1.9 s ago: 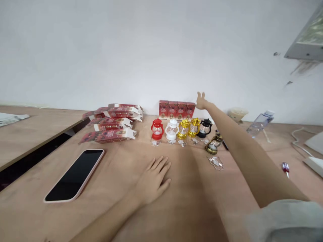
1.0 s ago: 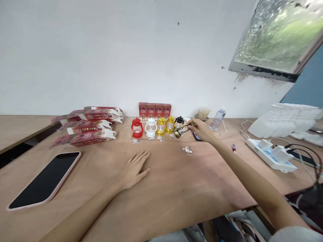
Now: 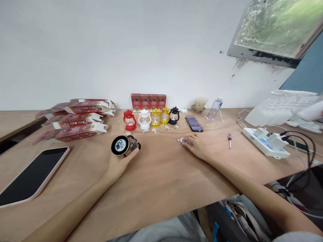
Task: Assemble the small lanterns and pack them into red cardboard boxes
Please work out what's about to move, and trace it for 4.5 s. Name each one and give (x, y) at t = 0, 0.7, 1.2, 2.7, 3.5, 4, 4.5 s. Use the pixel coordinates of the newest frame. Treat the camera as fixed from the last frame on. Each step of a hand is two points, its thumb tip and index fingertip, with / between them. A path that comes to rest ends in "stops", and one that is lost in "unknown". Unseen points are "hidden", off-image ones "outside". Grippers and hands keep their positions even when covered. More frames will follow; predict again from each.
bronze mini lantern: (125, 145) (125, 145) (125, 145) (135, 152) (138, 154) (139, 152) (143, 154)
silver button battery: hidden hidden hidden hidden (168, 145) (160, 150) (150, 156)
left hand: (138, 148)/(132, 140) (137, 150)/(131, 141) (137, 150)/(130, 141) (140, 157)/(138, 143) (140, 159)/(140, 144) (140, 159)/(141, 144) (143, 161)/(143, 147)
right hand: (184, 143)/(183, 142) (182, 137)/(181, 136) (179, 141)/(176, 142) (178, 143)/(177, 145) (171, 143)/(169, 146) (161, 151)/(159, 153) (155, 159)/(153, 161)

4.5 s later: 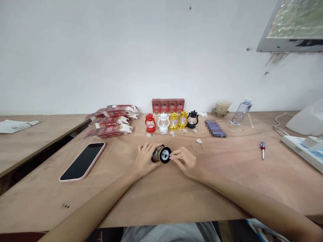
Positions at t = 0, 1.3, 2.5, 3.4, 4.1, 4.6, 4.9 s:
bronze mini lantern: (161, 154) (155, 151) (161, 156) (165, 161) (162, 154) (165, 157) (166, 159)
silver button battery: hidden hidden (178, 153) (169, 159) hidden hidden hidden
silver button battery: hidden hidden hidden hidden (181, 151) (173, 157) (172, 158)
right hand: (173, 159)/(172, 161) (184, 160)/(180, 160) (180, 154)/(176, 155) (175, 162)/(169, 161) (181, 152)/(182, 153) (176, 158)/(173, 158) (175, 158)/(174, 159)

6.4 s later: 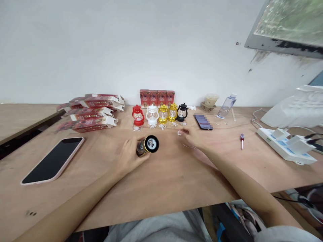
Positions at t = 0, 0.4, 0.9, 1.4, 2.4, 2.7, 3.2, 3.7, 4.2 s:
bronze mini lantern: (148, 145) (148, 146) (153, 151) (153, 151) (153, 150) (154, 151) (154, 152) (154, 157) (152, 149)
small white battery cover: (180, 133) (166, 139) (158, 151) (159, 153) (159, 149) (159, 151) (158, 152) (159, 160) (154, 150)
left hand: (147, 151)/(145, 140) (148, 152)/(146, 143) (152, 156)/(152, 145) (153, 156)/(153, 144) (153, 156)/(153, 145) (154, 158)/(154, 145) (154, 158)/(154, 145) (156, 160)/(156, 148) (152, 154)/(151, 138)
right hand: (179, 132)/(176, 132) (166, 143)/(169, 140) (165, 155)/(161, 160) (165, 154)/(162, 157) (164, 155)/(158, 154) (164, 157)/(159, 159) (164, 156)/(157, 157) (157, 164)/(160, 146) (191, 131)/(185, 129)

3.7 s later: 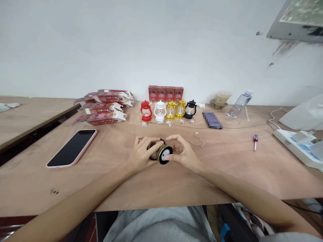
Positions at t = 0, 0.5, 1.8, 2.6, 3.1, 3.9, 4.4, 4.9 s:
bronze mini lantern: (161, 152) (159, 145) (159, 147) (164, 149) (165, 149) (159, 144) (159, 142) (156, 141)
small white battery cover: (166, 155) (161, 146) (163, 153) (168, 149) (169, 147) hidden hidden hidden
left hand: (163, 156)/(163, 144) (159, 150)/(158, 134) (156, 150)/(163, 151) (164, 156)/(166, 143) (164, 156)/(166, 141) (161, 153)/(159, 134) (160, 149)/(159, 136) (161, 151)/(152, 128)
right hand: (164, 159)/(167, 142) (199, 129)/(193, 127) (173, 150)/(169, 147) (175, 146)/(172, 144) (176, 146)/(169, 143) (174, 146)/(165, 138) (167, 151)/(167, 134) (164, 152)/(165, 143)

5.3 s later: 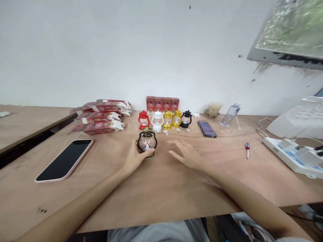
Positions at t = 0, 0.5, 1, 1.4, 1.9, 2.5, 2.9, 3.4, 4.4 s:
bronze mini lantern: (147, 143) (150, 142) (151, 145) (154, 150) (153, 150) (155, 151) (155, 151) (155, 152) (152, 150)
thin wire lantern handle: (196, 151) (184, 149) (173, 147) (176, 149) (172, 151) stops
left hand: (154, 148)/(144, 141) (153, 149)/(147, 141) (150, 143)/(146, 143) (150, 143)/(148, 146) (149, 143)/(148, 147) (150, 145)/(150, 148) (150, 144)/(151, 147) (150, 144)/(150, 147) (147, 142)/(147, 146)
right hand: (170, 152)/(167, 144) (193, 153)/(194, 156) (179, 143)/(178, 142) (176, 143)/(178, 144) (174, 146)/(174, 148) (174, 148)/(175, 149) (174, 148)/(174, 149) (174, 149)/(172, 150) (172, 150)/(173, 154)

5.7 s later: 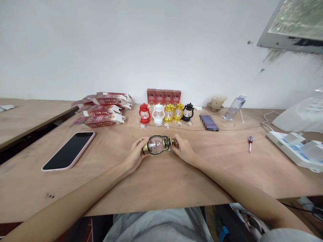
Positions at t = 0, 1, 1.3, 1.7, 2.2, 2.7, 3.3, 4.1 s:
bronze mini lantern: (157, 145) (152, 136) (156, 136) (174, 135) (184, 129) stops
red cardboard lantern box: (99, 120) (99, 120) (99, 120) (99, 120) (101, 121) (144, 136) (156, 143) (161, 142)
left hand: (152, 140)/(152, 141) (153, 141)/(146, 138) (156, 144)/(150, 140) (146, 138)/(144, 128) (109, 124)/(108, 117) (137, 133)/(141, 128) (110, 126)/(93, 118) (169, 149)/(171, 133)
right hand: (173, 145)/(173, 144) (170, 153)/(159, 145) (170, 146)/(168, 132) (172, 138)/(174, 131) (185, 132)/(195, 120) (167, 155)/(175, 134) (166, 157)/(167, 142) (166, 156)/(168, 138)

